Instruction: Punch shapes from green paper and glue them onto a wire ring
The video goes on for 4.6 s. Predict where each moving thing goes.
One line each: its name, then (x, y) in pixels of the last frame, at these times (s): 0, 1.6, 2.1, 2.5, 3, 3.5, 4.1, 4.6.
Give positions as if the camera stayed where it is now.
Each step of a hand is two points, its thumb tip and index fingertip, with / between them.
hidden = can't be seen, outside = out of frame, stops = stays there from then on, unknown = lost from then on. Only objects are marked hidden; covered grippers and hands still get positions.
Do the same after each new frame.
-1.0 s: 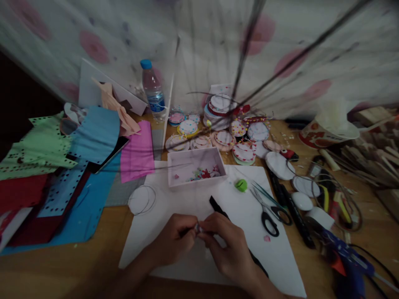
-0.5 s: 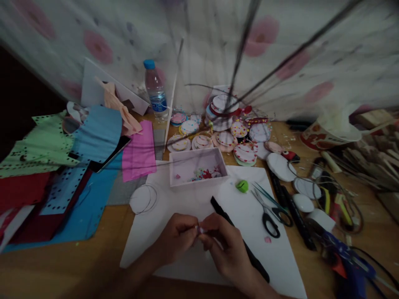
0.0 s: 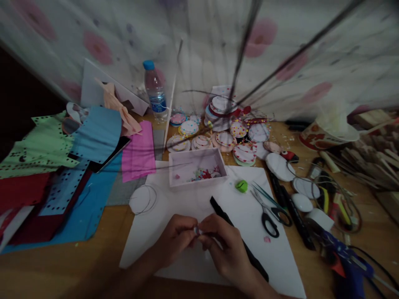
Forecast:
tiny pink and white craft piece: (198, 231) (195, 242) (208, 232) (206, 243) (208, 228) (198, 234) (202, 233) hidden
left hand: (196, 231)/(190, 246) (193, 223)/(187, 233) unknown
right hand: (201, 236)/(199, 237) (203, 249)/(195, 243) (210, 239)/(211, 230) (209, 250)/(211, 243) (213, 238)/(213, 235) (205, 233)/(205, 243) (205, 228)/(213, 247) (200, 233)/(208, 248)

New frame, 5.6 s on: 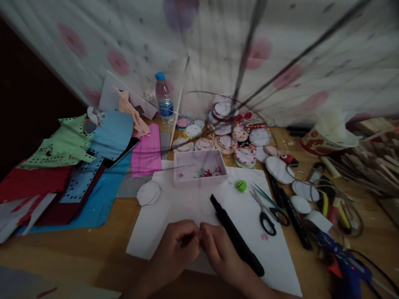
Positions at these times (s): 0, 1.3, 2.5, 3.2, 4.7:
black utility knife: (235, 233) (235, 233) (235, 233) (235, 233) (225, 248)
tiny pink and white craft piece: hidden (198, 227) (200, 219) (193, 218) (188, 221)
left hand: (196, 237)/(191, 248) (191, 229)/(190, 239) (194, 224)/(200, 222) (192, 220)/(198, 215) (188, 223)/(192, 218)
right hand: (201, 228)/(205, 249) (198, 232)/(197, 235) (198, 225)/(198, 234) (197, 232)/(189, 218) (221, 250)/(216, 235)

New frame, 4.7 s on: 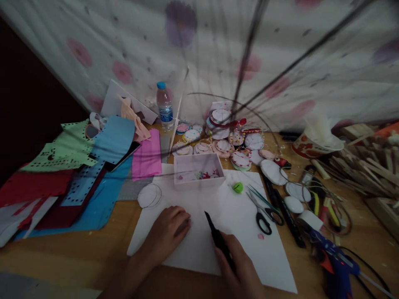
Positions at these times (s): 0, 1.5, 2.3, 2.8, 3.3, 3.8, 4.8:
black utility knife: (224, 248) (207, 253) (206, 248) (205, 246) (206, 251) (237, 225) (241, 228)
tiny pink and white craft piece: (188, 222) (191, 222) (191, 219) (191, 219) (192, 221) (190, 218) (200, 239)
left hand: (188, 224)/(192, 219) (191, 222)/(193, 224) (190, 222)/(193, 225) (190, 223)/(193, 226) (189, 222)/(193, 226) (186, 222)/(192, 220) (191, 244)/(204, 239)
right hand: (220, 248)/(215, 234) (215, 263)/(204, 232) (218, 263)/(203, 228) (216, 263)/(204, 225) (216, 265)/(202, 230) (235, 228)/(234, 211) (203, 242)/(198, 245)

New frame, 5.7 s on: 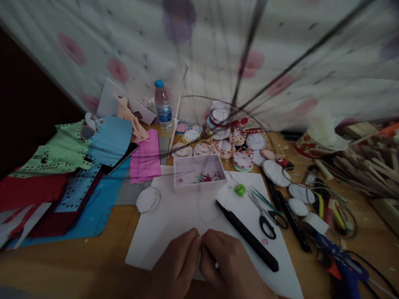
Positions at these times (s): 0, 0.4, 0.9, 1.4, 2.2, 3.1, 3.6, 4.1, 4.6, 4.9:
tiny pink and white craft piece: (200, 238) hidden hidden hidden hidden hidden (179, 220) (193, 228) (199, 215) (202, 208)
left hand: (193, 250)/(198, 233) (196, 253)/(209, 255) (196, 253)/(205, 263) (193, 235)/(195, 258) (194, 253)/(202, 261) (200, 262)/(206, 251) (177, 215)/(185, 231) (192, 230)/(200, 223) (204, 211)/(211, 209) (198, 211)/(205, 207)
right hand: (207, 251)/(207, 265) (205, 265)/(206, 275) (205, 256)/(208, 274) (206, 246)/(202, 258) (202, 263)/(199, 272) (200, 229)/(208, 246) unknown

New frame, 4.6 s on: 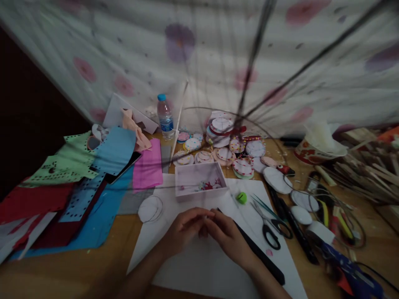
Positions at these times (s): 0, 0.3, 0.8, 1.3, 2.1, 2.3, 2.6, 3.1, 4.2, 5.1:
black utility knife: (251, 244) (251, 244) (251, 244) (251, 244) (251, 244) (251, 244) (251, 244) (248, 243) (233, 254) (220, 261)
tiny pink and white craft piece: (201, 223) (204, 216) (202, 226) (202, 229) (202, 234) (202, 235) (200, 229) (196, 229) (208, 231) (192, 231)
left hand: (206, 219)/(213, 217) (200, 219)/(207, 215) (200, 229)/(204, 236) (201, 231)/(201, 241) (201, 234)/(200, 244) (201, 235)/(201, 244) (196, 226)/(198, 238) (194, 231)/(199, 230) (198, 237)/(211, 234) (190, 232)/(194, 232)
right hand: (205, 217)/(205, 231) (207, 220)/(205, 238) (205, 232)/(203, 237) (207, 237)/(203, 243) (206, 239)/(214, 246) (209, 236)/(214, 247) (209, 236)/(216, 248) (240, 245)/(241, 228) (228, 254)/(224, 237) (219, 270)/(215, 241)

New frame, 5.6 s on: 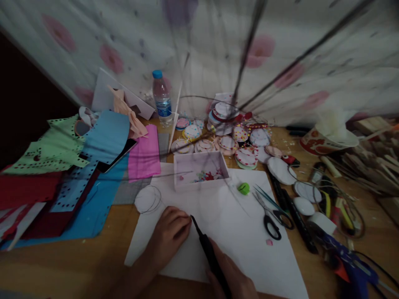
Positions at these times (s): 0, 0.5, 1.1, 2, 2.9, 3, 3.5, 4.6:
right hand: (213, 270)/(209, 238) (215, 267)/(209, 237) (211, 265)/(206, 233) (213, 263)/(207, 232) (216, 263)/(208, 231) (216, 262)/(207, 230) (216, 264)/(207, 232) (216, 269)/(207, 236)

